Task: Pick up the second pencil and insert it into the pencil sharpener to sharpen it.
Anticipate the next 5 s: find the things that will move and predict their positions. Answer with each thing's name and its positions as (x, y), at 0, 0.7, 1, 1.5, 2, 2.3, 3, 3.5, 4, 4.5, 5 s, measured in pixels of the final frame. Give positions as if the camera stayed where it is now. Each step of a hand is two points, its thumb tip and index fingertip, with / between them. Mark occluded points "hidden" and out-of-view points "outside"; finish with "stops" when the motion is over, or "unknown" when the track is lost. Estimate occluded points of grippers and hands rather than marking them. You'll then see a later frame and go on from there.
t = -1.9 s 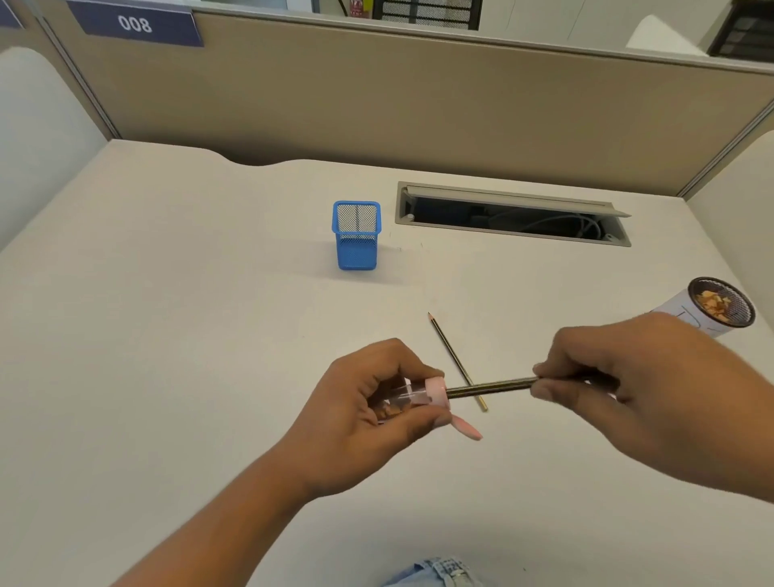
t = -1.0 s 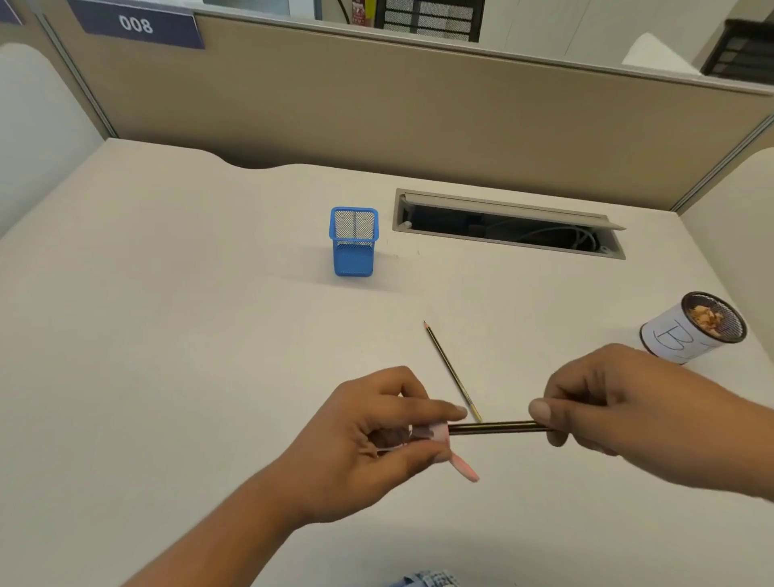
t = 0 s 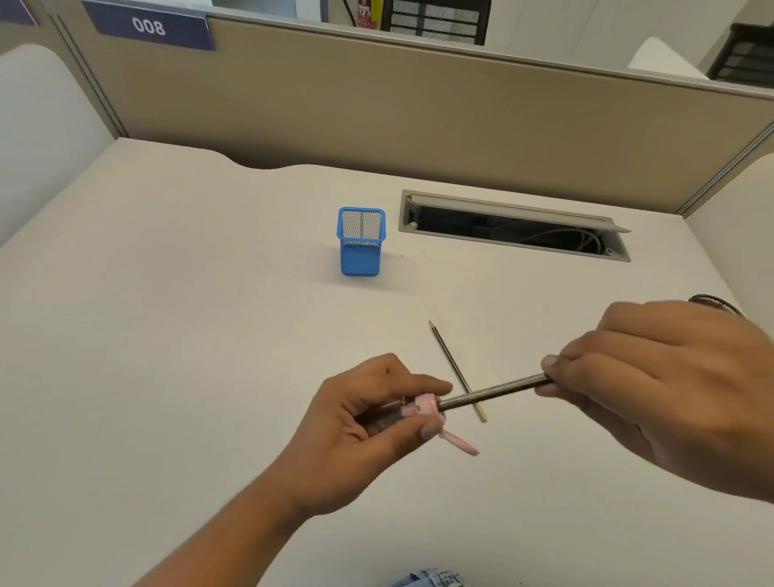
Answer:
black and gold striped pencil: (518, 385) (514, 392) (516, 406) (518, 439) (515, 399) (518, 396) (511, 383) (523, 417) (525, 441) (529, 449) (528, 368)
clear pencil sharpener container: (397, 414) (393, 413) (392, 418) (398, 435) (395, 413) (397, 416) (391, 413) (408, 427) (416, 441) (419, 439) (403, 398)
pink sharpener cap with flip lid: (427, 405) (423, 407) (426, 415) (431, 434) (426, 406) (425, 411) (419, 406) (438, 422) (446, 439) (453, 437) (431, 390)
left hand: (441, 414)/(454, 386) (430, 415)/(446, 392) (434, 422)/(450, 398) (438, 442)/(452, 410) (451, 417)/(450, 401) (450, 417)/(451, 407) (444, 416)/(447, 404) (460, 430)/(464, 417) (466, 447)/(466, 426) (473, 442)/(477, 424) (460, 398)/(461, 393)
right hand: (546, 373)/(566, 370) (535, 395)/(553, 404) (532, 426)/(545, 401) (541, 451)/(536, 439) (530, 396)/(545, 402) (541, 406)/(555, 395) (546, 385)/(548, 382) (554, 422)/(558, 410) (527, 429)/(572, 440) (540, 444)/(589, 451) (562, 352)/(573, 335)

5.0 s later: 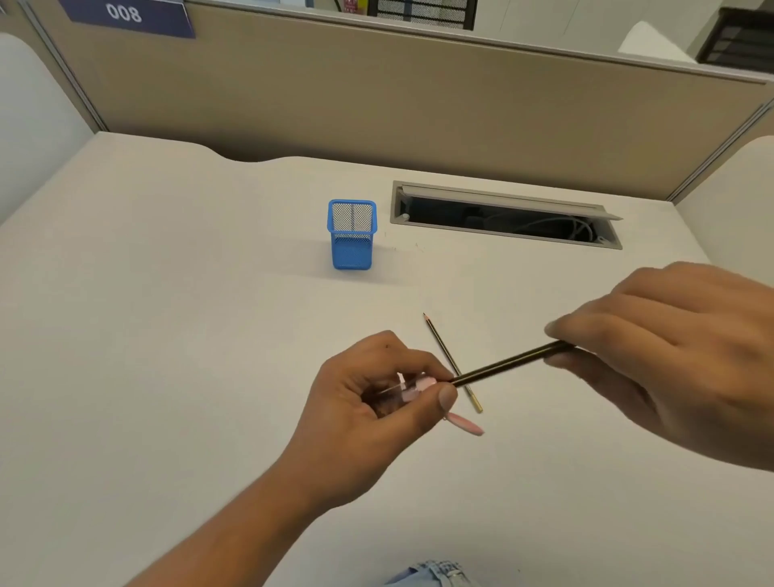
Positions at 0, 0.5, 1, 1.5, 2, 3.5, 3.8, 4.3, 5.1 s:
black and gold striped pencil: (522, 358) (534, 390) (524, 424) (514, 443) (506, 390) (496, 359) (492, 371) (501, 392) (498, 370)
clear pencil sharpener container: (397, 392) (403, 410) (411, 436) (419, 447) (404, 411) (396, 373) (394, 385) (406, 404) (400, 388)
pink sharpener cap with flip lid: (426, 384) (434, 403) (442, 430) (451, 444) (434, 403) (424, 367) (419, 380) (431, 399) (423, 382)
left hand: (455, 391)/(455, 385) (458, 408)/(461, 399) (463, 436)/(466, 421) (468, 443)/(465, 420) (460, 407)/(460, 385) (449, 390)/(443, 348) (443, 383)/(446, 379) (454, 403)/(455, 378) (447, 380)/(450, 382)
right hand: (557, 341)/(567, 324) (555, 411)/(561, 384) (535, 415)/(562, 416) (515, 438)/(582, 441) (519, 386)/(548, 389) (499, 371)/(516, 374) (514, 382)/(502, 361) (515, 369)/(534, 373) (509, 378)/(535, 373)

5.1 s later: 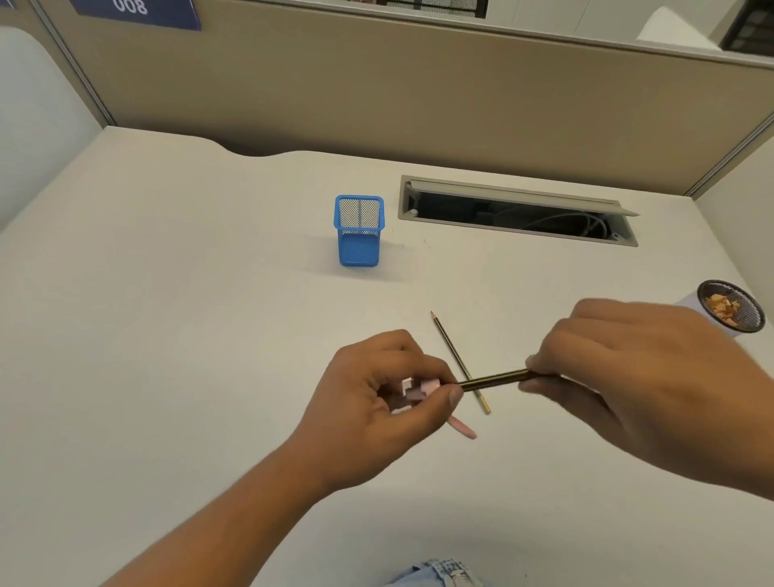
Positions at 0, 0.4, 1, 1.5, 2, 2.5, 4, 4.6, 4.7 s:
black and gold striped pencil: (509, 376) (509, 405) (512, 415) (490, 397) (503, 385) (493, 424) (486, 361) (496, 412) (496, 403)
clear pencil sharpener container: (406, 393) (420, 410) (426, 422) (410, 404) (407, 398) (415, 426) (394, 368) (423, 417) (423, 411)
pink sharpener cap with flip lid: (431, 387) (446, 405) (450, 417) (433, 399) (431, 391) (437, 422) (423, 360) (455, 415) (455, 409)
left hand: (455, 386)/(458, 388) (468, 401)/(470, 403) (472, 414)/(474, 416) (456, 398)/(459, 399) (459, 391)/(459, 401) (456, 421)/(456, 415) (429, 379)/(429, 349) (458, 426)/(459, 387) (459, 418)/(469, 380)
right hand: (520, 385)/(548, 380) (513, 394)/(550, 405) (513, 400)/(569, 408) (496, 385)/(540, 399) (526, 368)/(549, 370) (499, 415)/(537, 435) (499, 367)/(484, 365) (496, 415)/(547, 424) (496, 404)/(532, 411)

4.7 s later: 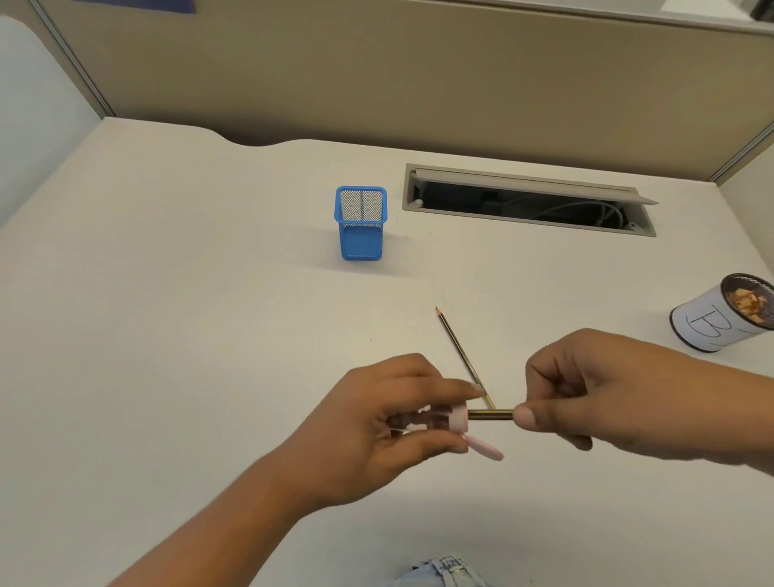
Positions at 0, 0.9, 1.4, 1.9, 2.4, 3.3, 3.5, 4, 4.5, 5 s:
black and gold striped pencil: (502, 414) (518, 404) (510, 407) (512, 375) (505, 431) (505, 408) (502, 381) (497, 413) (506, 369) (497, 335)
clear pencil sharpener container: (423, 421) (417, 410) (418, 423) (407, 397) (420, 432) (417, 416) (407, 396) (420, 415) (389, 377) (396, 387)
pink sharpener cap with flip lid: (458, 419) (454, 408) (454, 418) (443, 391) (455, 432) (455, 413) (443, 393) (453, 414) (419, 370) (425, 378)
left hand: (462, 429)/(473, 388) (456, 426)/(463, 384) (454, 428)/(463, 387) (453, 411)/(462, 378) (458, 442)/(472, 406) (456, 423)/(465, 383) (447, 409)/(458, 369) (452, 416)/(464, 385) (422, 385)/(426, 349) (427, 391)/(428, 359)
right hand: (502, 414)/(542, 423) (537, 409)/(561, 403) (510, 393)/(573, 404) (525, 367)/(555, 358) (510, 426)/(560, 435) (512, 390)/(558, 403) (514, 388)/(538, 380) (503, 408)/(547, 430) (534, 379)/(538, 391) (500, 348)/(498, 343)

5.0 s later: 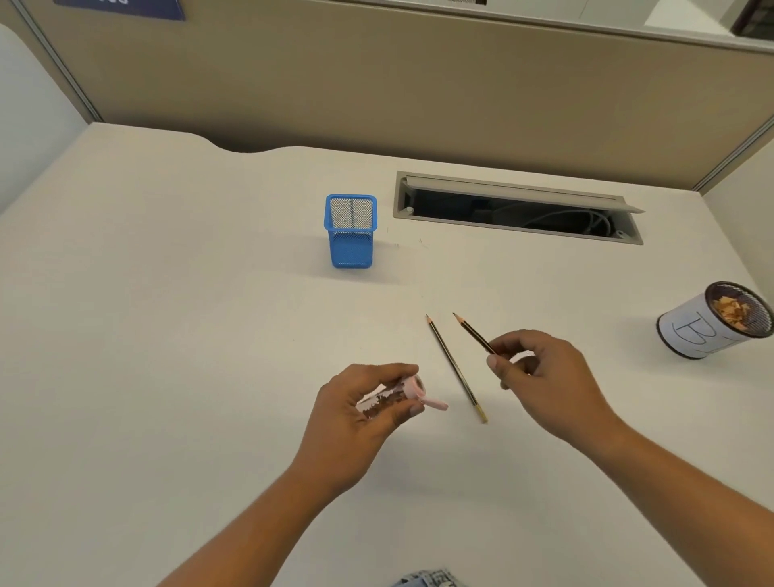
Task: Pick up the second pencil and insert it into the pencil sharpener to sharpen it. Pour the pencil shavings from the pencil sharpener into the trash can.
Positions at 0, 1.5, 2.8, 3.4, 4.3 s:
clear pencil sharpener container: (385, 398) (399, 419) (493, 423) (572, 407) (672, 386)
pink sharpener cap with flip lid: (414, 389) (426, 407) (516, 413) (656, 427) (753, 390)
left hand: (416, 402)/(416, 370) (429, 419)/(428, 387) (535, 454)/(514, 423) (625, 428)/(615, 441) (694, 405)/(692, 414)
right hand: (489, 357)/(487, 352) (437, 436)/(435, 389) (503, 421)/(509, 412) (627, 405)/(673, 434) (726, 393)/(731, 391)

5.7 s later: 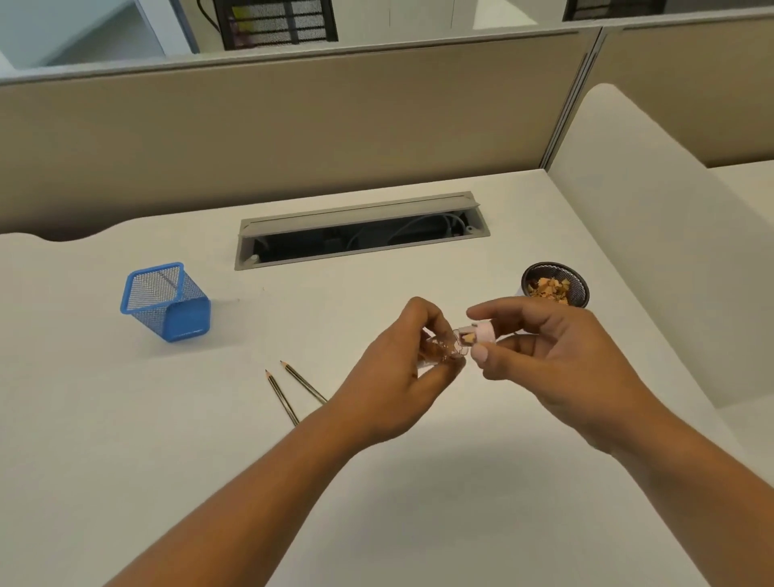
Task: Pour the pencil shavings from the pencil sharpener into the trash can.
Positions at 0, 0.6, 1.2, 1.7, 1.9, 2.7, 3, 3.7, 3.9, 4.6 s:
clear pencil sharpener container: (445, 346) (462, 341) (466, 334) (464, 331) (464, 332) (467, 329) (478, 333) (552, 276) (551, 280) hidden
pink sharpener cap with flip lid: (483, 333) (492, 326) (496, 320) (499, 314) (498, 309) (498, 306) (505, 301) (577, 265) (575, 273) (578, 280)
left hand: (462, 353)/(447, 336) (480, 346)/(470, 332) (478, 341)/(470, 325) (480, 337)/(469, 325) (479, 336)/(469, 323) (485, 336)/(471, 323) (496, 337)/(480, 327) (541, 283)/(549, 268) (536, 284)/(548, 265) (544, 286)/(556, 272)
right hand: (470, 349)/(468, 312) (485, 335)/(475, 312) (485, 331)/(479, 308) (488, 319)/(482, 301) (485, 322)/(482, 293) (489, 320)/(489, 291) (495, 314)/(499, 284) (569, 265)/(576, 252) (567, 274)/(573, 262) (573, 282)/(567, 269)

